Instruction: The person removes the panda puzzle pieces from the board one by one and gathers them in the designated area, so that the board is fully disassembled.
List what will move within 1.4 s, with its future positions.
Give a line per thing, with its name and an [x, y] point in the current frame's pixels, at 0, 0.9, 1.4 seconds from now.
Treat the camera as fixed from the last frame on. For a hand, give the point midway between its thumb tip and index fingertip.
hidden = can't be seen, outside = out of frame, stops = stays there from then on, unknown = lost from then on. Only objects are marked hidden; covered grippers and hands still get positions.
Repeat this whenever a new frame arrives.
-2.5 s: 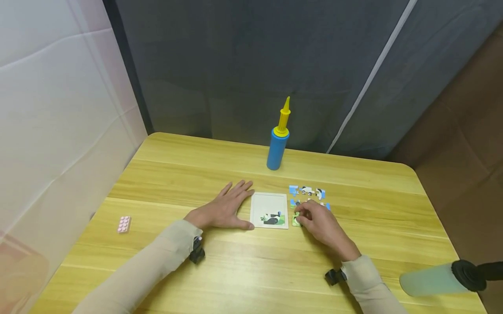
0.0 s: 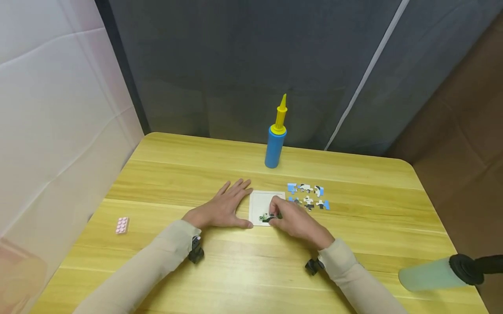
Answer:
black and green panda body puzzle piece: [268, 217] [291, 214] [309, 213]
right hand: [259, 218] [283, 213] [301, 211]

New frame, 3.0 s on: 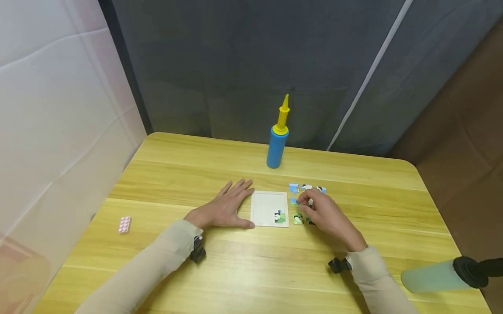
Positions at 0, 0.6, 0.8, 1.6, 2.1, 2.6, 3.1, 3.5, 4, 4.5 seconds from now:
green corner puzzle piece with panda paw: [280, 217] [280, 217] [279, 216] [280, 215] [280, 217] [306, 214] [326, 215] [330, 220] stops
right hand: [288, 205] [270, 211] [266, 214] [264, 219] [268, 211] [294, 207] [314, 208] [317, 215] [317, 212] [312, 206]

